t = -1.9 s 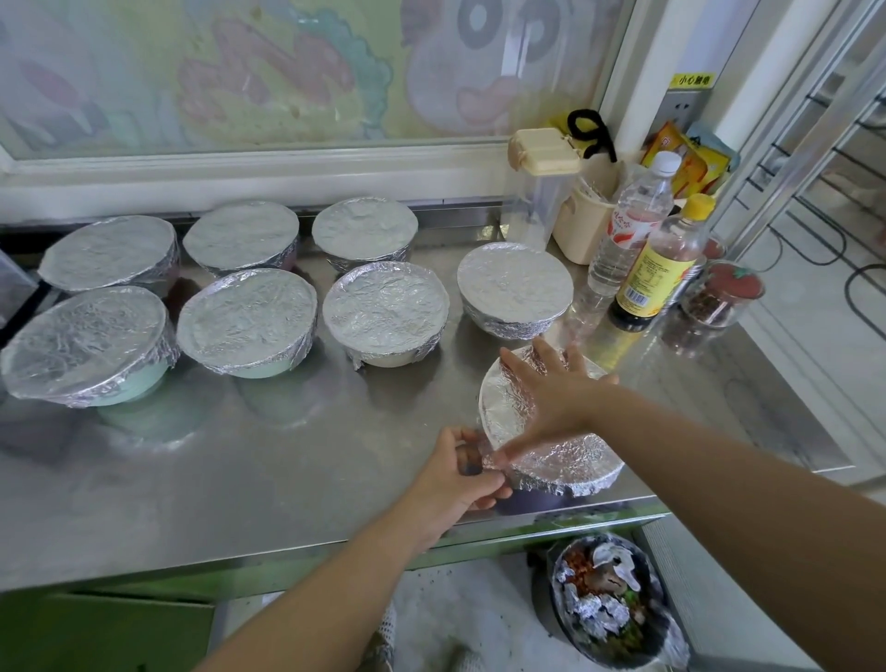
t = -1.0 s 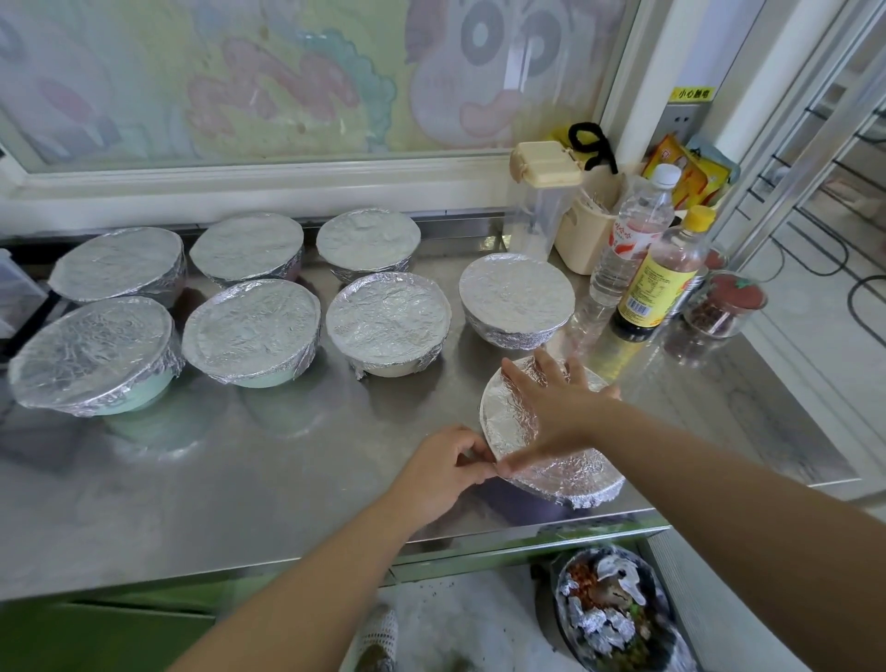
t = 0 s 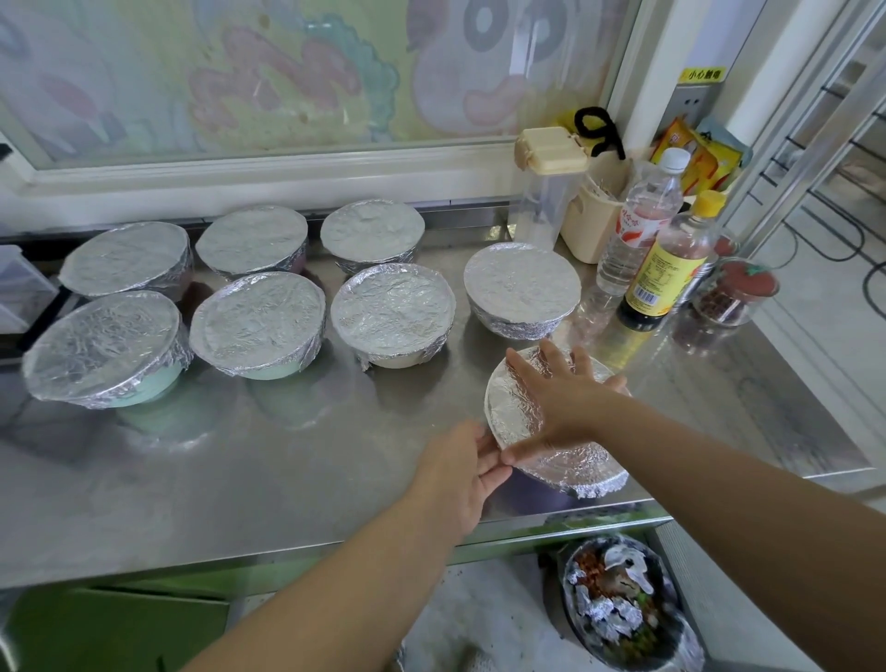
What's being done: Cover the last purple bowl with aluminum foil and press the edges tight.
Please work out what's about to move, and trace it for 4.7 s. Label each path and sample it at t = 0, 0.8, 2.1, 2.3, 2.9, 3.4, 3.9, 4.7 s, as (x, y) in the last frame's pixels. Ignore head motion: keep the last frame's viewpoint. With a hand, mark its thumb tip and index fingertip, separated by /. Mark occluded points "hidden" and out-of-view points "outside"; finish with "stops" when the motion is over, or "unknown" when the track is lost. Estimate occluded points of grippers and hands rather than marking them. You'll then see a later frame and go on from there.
left hand: (487, 442)/(504, 437) (499, 369)/(532, 407) (454, 390)/(461, 389) (477, 401)/(496, 407) (473, 353)/(500, 354) (483, 443)/(491, 446) (498, 450)/(506, 445) (500, 451)/(490, 457)
right hand: (501, 469)/(509, 352) (500, 468)/(509, 352) (504, 474)/(493, 350) (507, 481)/(490, 361) (494, 448)/(523, 344) (515, 473)/(501, 357) stops

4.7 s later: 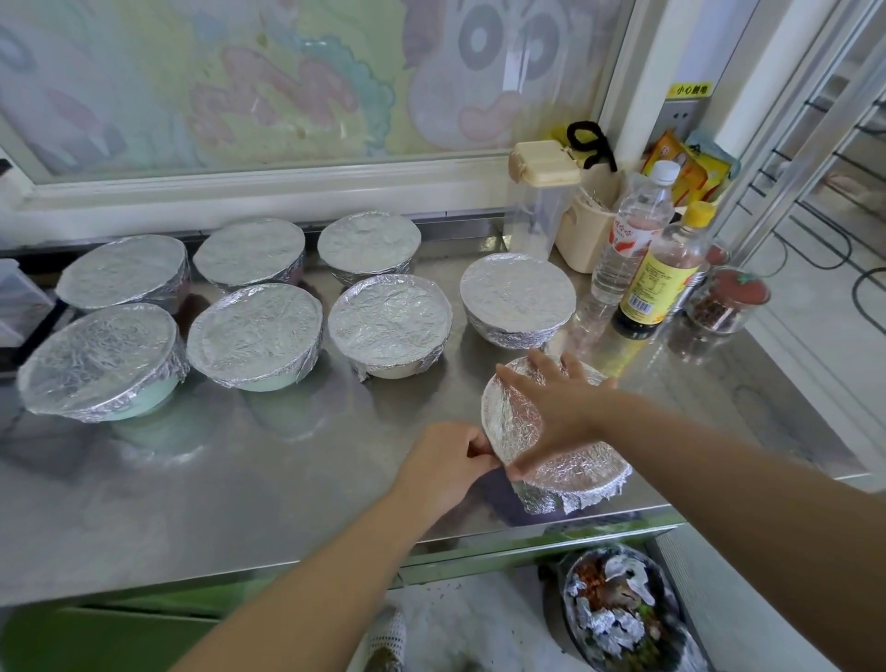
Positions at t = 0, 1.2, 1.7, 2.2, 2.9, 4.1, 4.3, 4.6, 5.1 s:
left hand: (498, 461)/(488, 467) (464, 443)/(463, 425) (496, 499)/(478, 469) (505, 485)/(490, 472) (493, 480)/(484, 473) (497, 417)/(504, 438) (487, 410)/(509, 445) (492, 400)/(502, 441) (504, 390)/(517, 432)
right hand: (512, 484)/(497, 367) (475, 455)/(509, 354) (496, 492)/(476, 375) stops

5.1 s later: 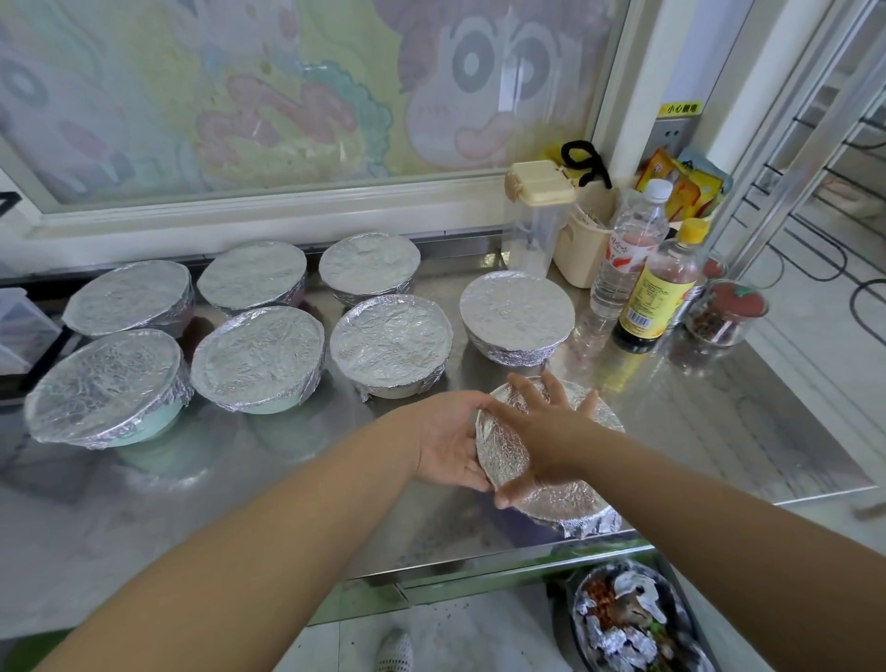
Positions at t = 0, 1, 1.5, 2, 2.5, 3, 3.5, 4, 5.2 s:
left hand: (505, 409)/(520, 451) (498, 454)/(495, 450) (476, 440)/(501, 446) (468, 379)/(491, 393) (479, 485)/(488, 493) (494, 497)/(495, 492) (492, 500)/(493, 490) (492, 493)/(489, 494) (464, 412)/(492, 442)
right hand: (498, 511)/(483, 395) (503, 493)/(503, 383) (482, 472)/(510, 375) (476, 450)/(536, 367) (486, 489)/(491, 385) (483, 487)/(492, 383) stops

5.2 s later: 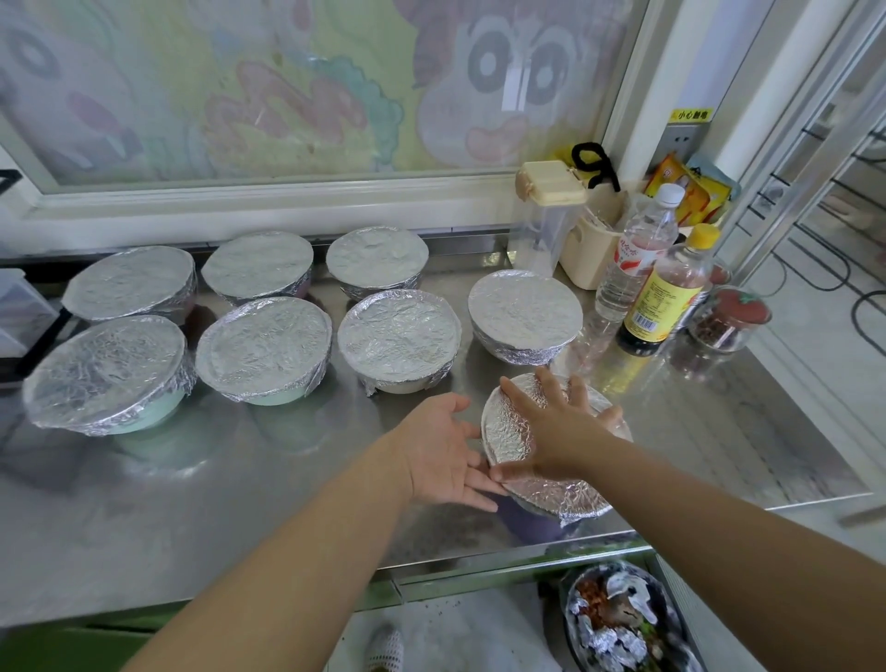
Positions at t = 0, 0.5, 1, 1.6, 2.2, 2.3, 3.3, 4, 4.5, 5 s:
left hand: (473, 409)/(498, 440) (488, 398)/(513, 446) (488, 388)/(513, 417) (489, 418)/(522, 419) (477, 358)/(500, 367) (474, 362)/(492, 364) (488, 472)/(495, 466) (481, 450)/(498, 446) (481, 478)/(494, 466) (486, 465)/(490, 460)
right hand: (488, 480)/(503, 378) (486, 481)/(503, 379) (478, 468)/(512, 374) (502, 497)/(499, 385) (484, 453)/(534, 369) (493, 467)/(526, 367) (498, 493)/(506, 383) (479, 468)/(522, 375) (491, 468)/(507, 378) (491, 469)/(508, 378)

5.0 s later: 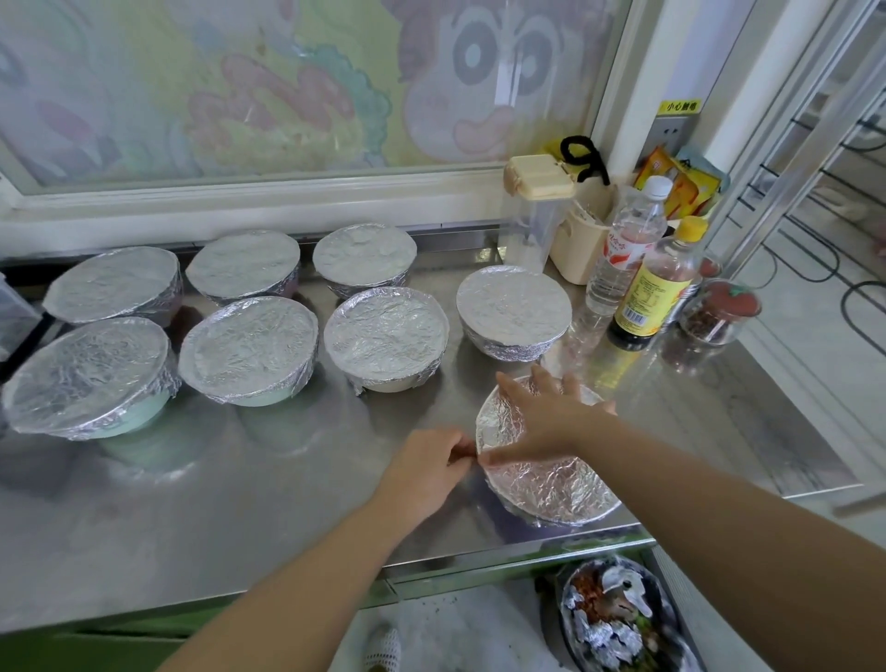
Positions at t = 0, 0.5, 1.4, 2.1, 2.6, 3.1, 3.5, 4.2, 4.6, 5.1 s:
left hand: (474, 464)/(479, 458) (482, 473)/(484, 470) (476, 386)/(504, 424) (467, 371)/(481, 415) (483, 356)/(507, 391) (451, 433)/(458, 420) (484, 477)/(478, 465) (481, 454)/(466, 435) (471, 463)/(473, 456) (471, 441)/(494, 455)
right hand: (478, 467)/(496, 375) (478, 465)/(496, 374) (478, 463)/(497, 374) (472, 442)/(521, 362) (483, 478)/(509, 371) (481, 475)/(511, 371) (483, 475)/(510, 371) (482, 479)/(509, 372) (478, 468)/(518, 372) (478, 468)/(519, 371)

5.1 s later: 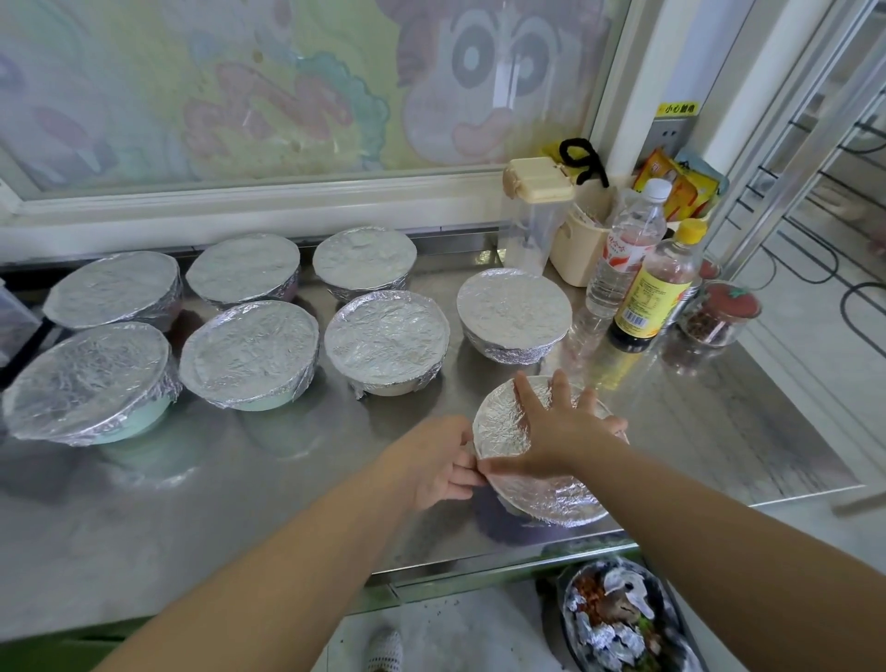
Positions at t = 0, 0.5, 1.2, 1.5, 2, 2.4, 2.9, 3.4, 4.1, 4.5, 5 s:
foil-covered purple bowl: (548, 452) (544, 440) (542, 443) (543, 442) (542, 439) (544, 432) (559, 434) (552, 436) (574, 348) (478, 202) (457, 223)
left hand: (472, 445)/(496, 459) (442, 421)/(447, 410) (474, 449)/(498, 453) (479, 420)/(497, 439) (494, 437)/(496, 458) (491, 403)/(500, 393) (503, 407)/(482, 382) (501, 429)/(498, 423) (507, 333)/(502, 322) (429, 220)/(438, 200) (424, 239)/(424, 217)
right hand: (480, 472)/(520, 375) (490, 472)/(509, 360) (483, 479)/(494, 371) (483, 479)/(494, 371) (505, 491)/(488, 365) (569, 446)/(579, 463) (616, 446)/(609, 438) (617, 423)/(602, 420) (643, 359)/(628, 348) (536, 180)/(527, 183) (510, 220)/(502, 215)

